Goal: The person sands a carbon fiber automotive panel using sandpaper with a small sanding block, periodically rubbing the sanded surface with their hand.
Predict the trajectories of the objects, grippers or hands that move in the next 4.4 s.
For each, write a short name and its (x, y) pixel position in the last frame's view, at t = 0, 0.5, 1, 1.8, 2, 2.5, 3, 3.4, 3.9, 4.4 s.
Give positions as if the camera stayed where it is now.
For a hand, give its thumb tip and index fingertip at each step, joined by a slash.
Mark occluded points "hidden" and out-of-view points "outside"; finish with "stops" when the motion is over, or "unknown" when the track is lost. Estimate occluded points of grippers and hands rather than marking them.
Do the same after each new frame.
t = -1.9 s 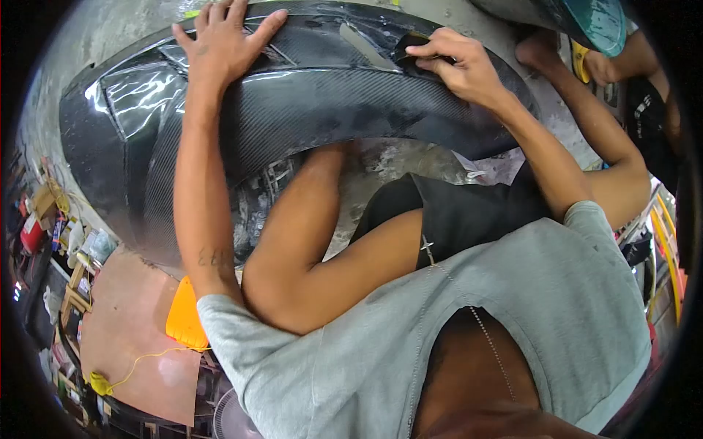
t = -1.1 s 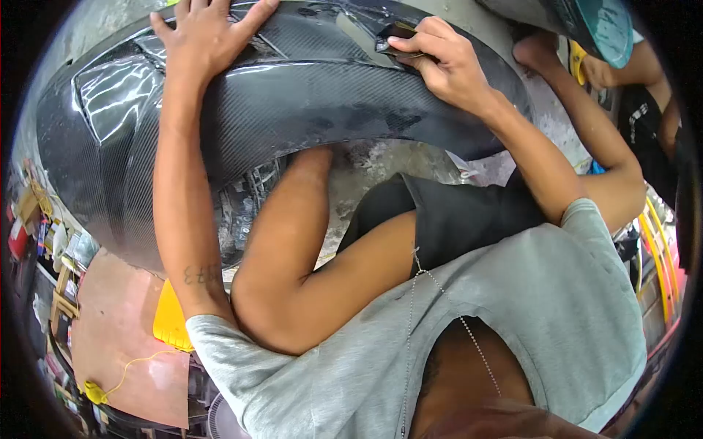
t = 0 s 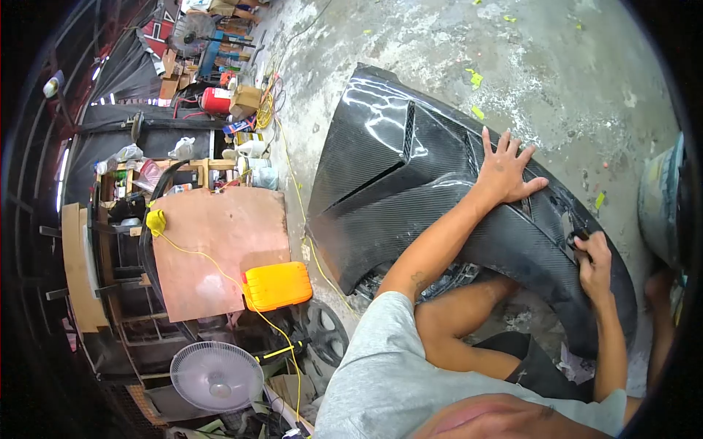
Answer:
black sandpaper wrapped around small sanding block: (579, 236) (576, 219) (578, 236) (634, 275) (612, 264) (587, 248) (574, 229) (577, 228) (577, 235) (564, 220)
left hand: (546, 184)/(530, 145) (546, 185)/(530, 145) (543, 182)/(529, 146) (574, 273)/(581, 246) (541, 187)/(551, 171) (517, 168)/(520, 141) (534, 177)/(524, 150) (533, 174)/(520, 146) (528, 172)/(516, 145) (534, 174)/(523, 146)
right hand: (583, 250)/(581, 242) (582, 235)/(577, 223) (581, 247)/(576, 240) (623, 258)/(624, 261) (606, 266)/(608, 262) (579, 255)/(584, 248) (576, 238)/(576, 228) (574, 240)/(575, 232) (574, 244)/(574, 234) (568, 225)/(570, 218)

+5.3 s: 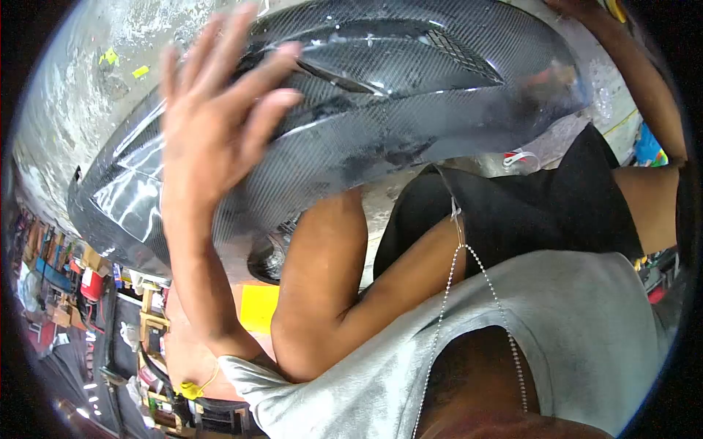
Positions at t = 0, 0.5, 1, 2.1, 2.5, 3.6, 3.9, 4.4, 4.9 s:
black sandpaper wrapped around small sanding block: hidden hidden (374, 61) (324, 48) (330, 46) (370, 1) (367, 45) (356, 53) (340, 53)
left hand: (283, 92)/(287, 46) (167, 146)/(131, 129) stops

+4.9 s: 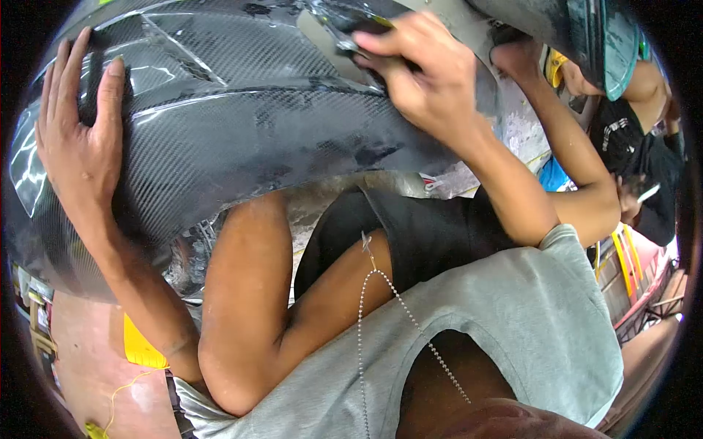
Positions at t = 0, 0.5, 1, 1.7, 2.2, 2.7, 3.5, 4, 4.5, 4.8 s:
black sandpaper wrapped around small sanding block: (368, 37) (350, 26) (377, 58) (423, 39) hidden hidden (397, 59) (355, 32) (377, 53) (371, 46)
left hand: (113, 65)/(92, 28) (102, 63)/(80, 31) (115, 69)/(83, 34) (131, 63)/(95, 22) (347, 103)/(351, 36) (375, 143)/(401, 66) (66, 140)/(53, 116) (67, 132)/(55, 120) (69, 130)/(60, 99) (70, 128)/(60, 99)
right hand: (389, 57)/(367, 42) (373, 58)/(361, 53) (400, 78)/(377, 67) (450, 69)/(445, 61) (532, 67)/(531, 57) (478, 56)/(474, 43) (380, 77)/(388, 58) (343, 61)/(355, 39) (356, 75)/(370, 53) (354, 72)/(366, 52)

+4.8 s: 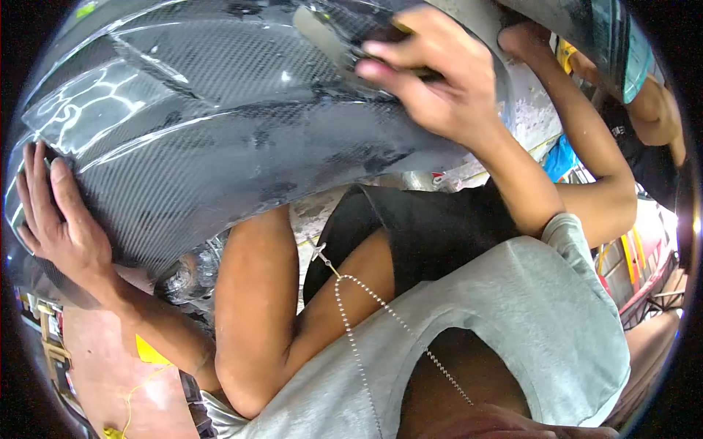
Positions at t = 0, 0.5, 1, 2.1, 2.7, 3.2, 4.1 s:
black sandpaper wrapped around small sanding block: (382, 46) (539, 74) hidden hidden hidden hidden (543, 15)
left hand: (55, 165)/(40, 135) (359, 149)/(365, 40) (336, 106)/(331, 17) (317, 132)/(324, 28) (366, 162)/(372, 61) (385, 155)/(369, 59) (422, 137)/(353, 56)
right hand: (362, 75)/(377, 54) (582, 18)/(572, 6) (557, 13)/(548, 10) (554, 14)/(544, 8) (547, 10)/(536, 8) (540, 8)/(532, 5) (537, 14)/(547, 53)

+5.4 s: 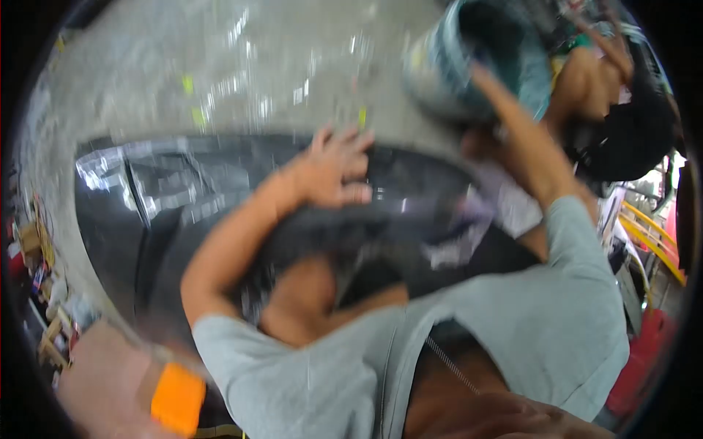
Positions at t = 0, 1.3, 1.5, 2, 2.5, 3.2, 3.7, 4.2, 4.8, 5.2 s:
black sandpaper wrapped around small sanding block: hidden (351, 168) (367, 172) (346, 168) (348, 169) (352, 170) (365, 168) (367, 169) (347, 170) (450, 149)
left hand: (365, 198)/(353, 173) (229, 205)/(208, 185) stops
right hand: (464, 67)/(464, 64) (354, 171)/(355, 164) (365, 184)/(361, 173) (348, 177)/(347, 169) (351, 173)/(357, 169) (353, 167)/(360, 165) (361, 173)/(369, 170) (348, 166)/(357, 164) (351, 170)/(361, 168) (451, 126)/(452, 128)

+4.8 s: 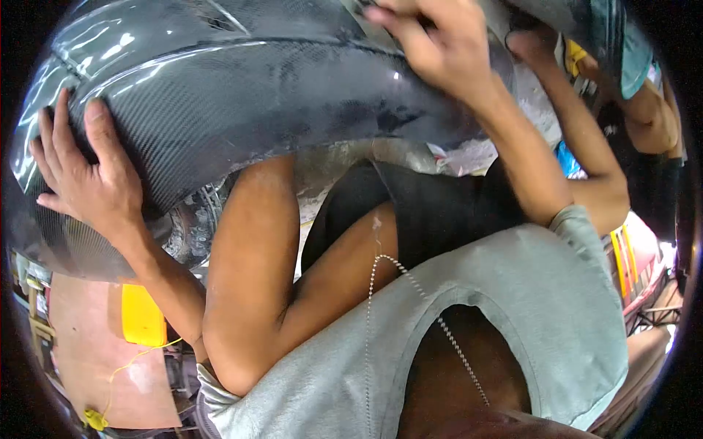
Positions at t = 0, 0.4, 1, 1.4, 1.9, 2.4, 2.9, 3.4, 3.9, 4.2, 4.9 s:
black sandpaper wrapped around small sanding block: (371, 8) (567, 66) hidden hidden hidden outside (409, 0) outside (529, 96) (577, 166) (581, 172)
left hand: (101, 105)/(67, 87) (283, 51)/outside outside (354, 27)/outside (345, 42)/outside unknown
right hand: (380, 9)/(408, 12) (588, 43)/(581, 43) (588, 39)/(586, 43) (583, 38)/(583, 41) (572, 18)/(577, 22) outside (386, 11)/(404, 1) outside outside (624, 129)/(615, 130) (637, 132)/(637, 124)

